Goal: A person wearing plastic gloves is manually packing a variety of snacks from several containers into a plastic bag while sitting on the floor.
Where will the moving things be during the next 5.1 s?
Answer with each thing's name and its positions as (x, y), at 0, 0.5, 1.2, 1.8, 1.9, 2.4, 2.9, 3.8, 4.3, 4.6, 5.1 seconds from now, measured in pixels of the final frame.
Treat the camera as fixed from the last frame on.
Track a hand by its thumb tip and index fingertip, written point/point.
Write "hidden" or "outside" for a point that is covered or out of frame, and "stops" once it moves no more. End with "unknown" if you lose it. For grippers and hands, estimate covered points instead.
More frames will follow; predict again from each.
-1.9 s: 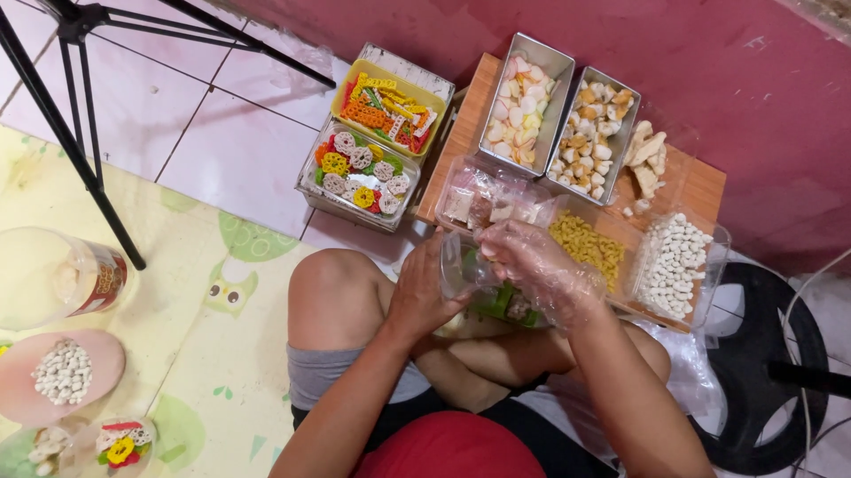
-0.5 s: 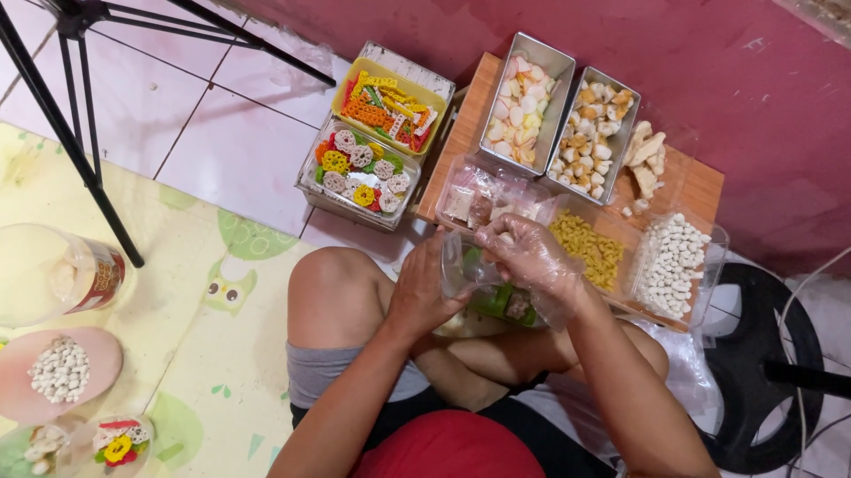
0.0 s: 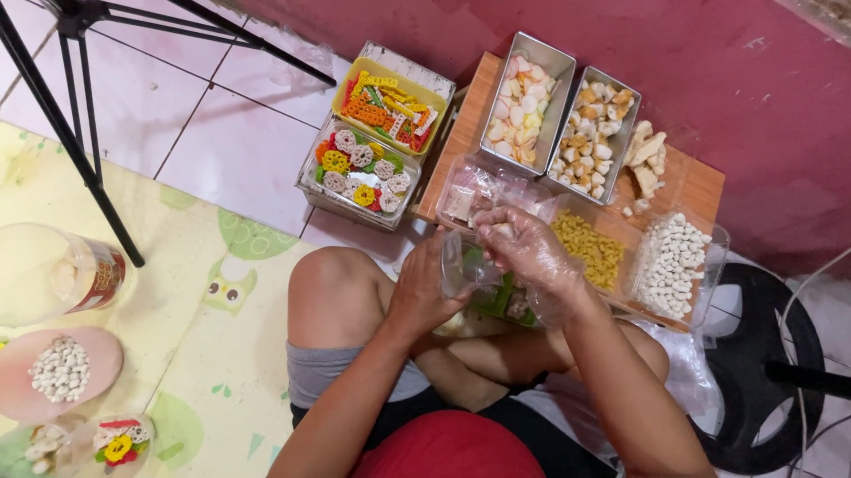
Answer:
handful of pale pastel crackers: (501, 232) (486, 236) (502, 237) (489, 247) (487, 247) (480, 246) (497, 245) (488, 252) (504, 245) (495, 253) (489, 253)
right hand: (480, 229)/(478, 221) (479, 218)/(477, 206) (485, 232)/(486, 215) (484, 256)/(466, 229) (486, 262)/(466, 230) (483, 257)/(467, 229) (486, 252)/(477, 227) (488, 264)/(472, 230) (491, 247)/(486, 221) (498, 251)/(479, 227) (494, 254)/(481, 233)

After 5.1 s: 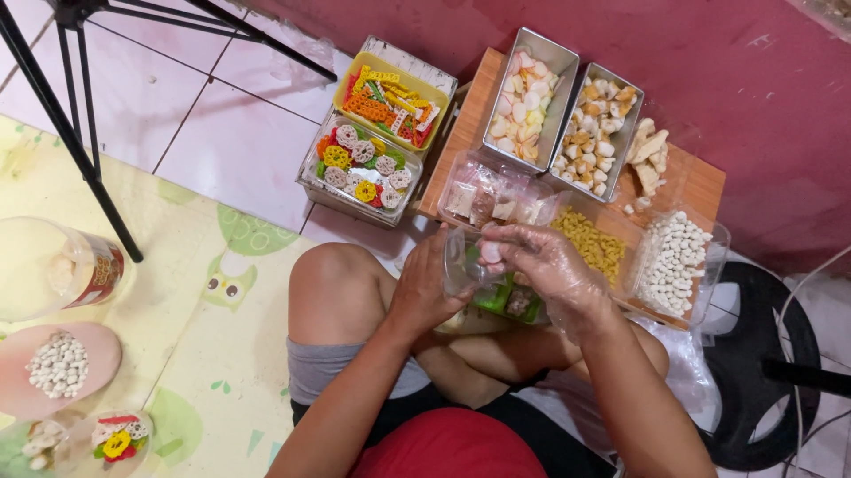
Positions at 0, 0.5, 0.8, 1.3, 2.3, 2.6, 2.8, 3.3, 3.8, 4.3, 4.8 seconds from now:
clear plastic snack pouch: (464, 264) (474, 268) (475, 266) (476, 271) (451, 282) (449, 264) stops
brown and white snack pieces: hidden hidden hidden hidden hidden hidden hidden hidden hidden (579, 136) (596, 123)
left hand: (474, 288)/(446, 223) (477, 292)/(448, 226) (481, 292)/(449, 225) (481, 300)/(449, 229) (426, 264)/(426, 270) (425, 249)/(422, 255) (428, 244)/(425, 252) (433, 242)/(428, 254) stops
right hand: (497, 251)/(484, 231) (534, 118)/(540, 84) (523, 198)/(524, 188) (489, 292)/(487, 285) (529, 264)/(524, 250) (608, 171)/(615, 142) (595, 161)/(590, 135) (583, 159)/(587, 134) (578, 156)/(583, 137) (577, 148)/(580, 134) (591, 129)/(600, 111)

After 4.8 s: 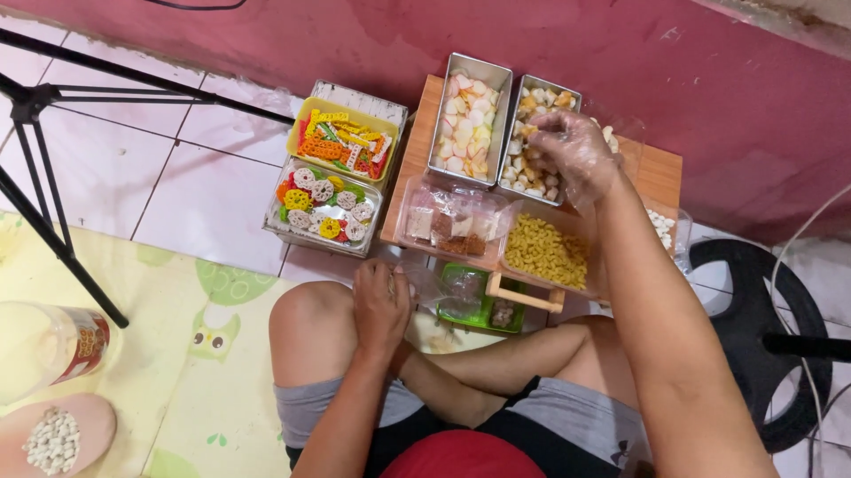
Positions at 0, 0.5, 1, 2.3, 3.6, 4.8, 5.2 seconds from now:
brown and white snack pieces: (531, 133) (438, 264) hidden hidden hidden hidden hidden
left hand: (397, 273)/(394, 277) (397, 271)/(394, 277) (396, 272)/(395, 277) (399, 270)/(396, 278) (404, 271)/(399, 277) (401, 275)/(404, 275) (398, 277)/(382, 260)
right hand: (525, 139)/(533, 121) (441, 278)/(440, 255) (424, 287)/(420, 272) (513, 165)/(529, 150) (611, 127)/(610, 121) (448, 319)/(445, 308) (435, 298)/(436, 290)

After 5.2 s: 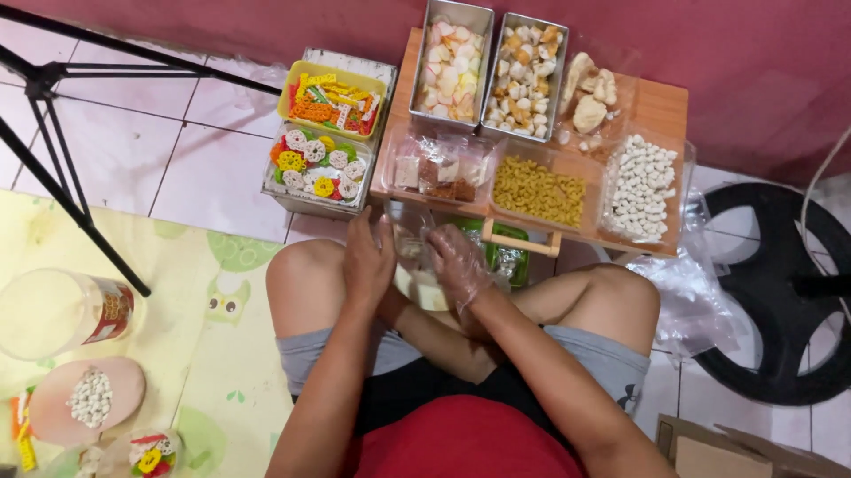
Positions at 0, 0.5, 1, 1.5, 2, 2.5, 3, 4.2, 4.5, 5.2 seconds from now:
small clear plastic sachet: hidden hidden hidden hidden hidden hidden (458, 260) (448, 275) (440, 276) (436, 268)
left hand: (383, 221)/(369, 208) (383, 231)/(373, 216) (405, 271)/(407, 254) (417, 291)/(419, 283) (418, 280)/(424, 274) (404, 259)/(408, 260) (431, 259)/(433, 250) (456, 277)/(446, 271) (442, 275)/(436, 272) (429, 271)/(425, 270)
right hand: (426, 246)/(426, 238) (455, 252)/(453, 231) (498, 269)/(496, 258) (526, 232)/(529, 221) (462, 279)/(465, 278) (472, 253)/(477, 251) (467, 268)/(466, 265) (444, 280)/(444, 275) (441, 284)/(439, 277) (443, 268)/(442, 254)

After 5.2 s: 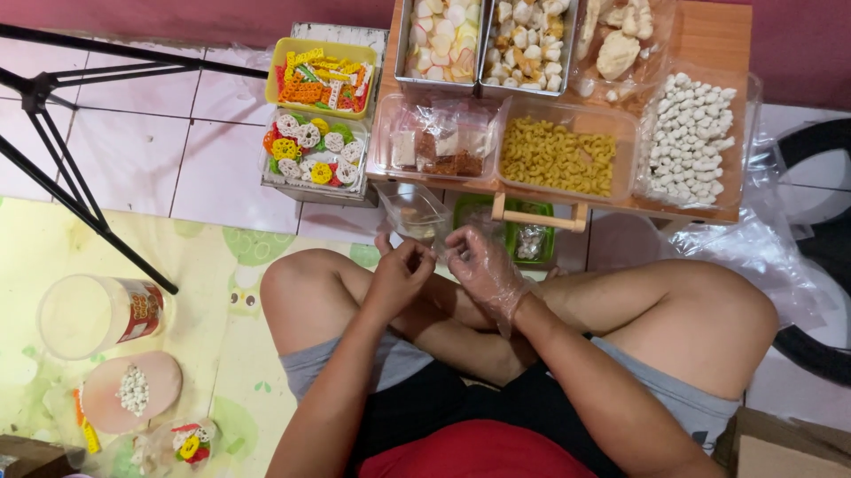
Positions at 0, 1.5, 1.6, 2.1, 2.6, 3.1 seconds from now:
left hand: (433, 257)/(430, 256) (429, 252)/(432, 254) (431, 254)/(433, 254) (429, 253)/(430, 254) (430, 254)/(432, 254) (423, 241)/(421, 235)
right hand: (447, 253)/(446, 237) (432, 260)/(433, 245) (436, 256)/(436, 243) (435, 255)/(436, 240) (441, 256)/(438, 237) (443, 250)/(436, 236)

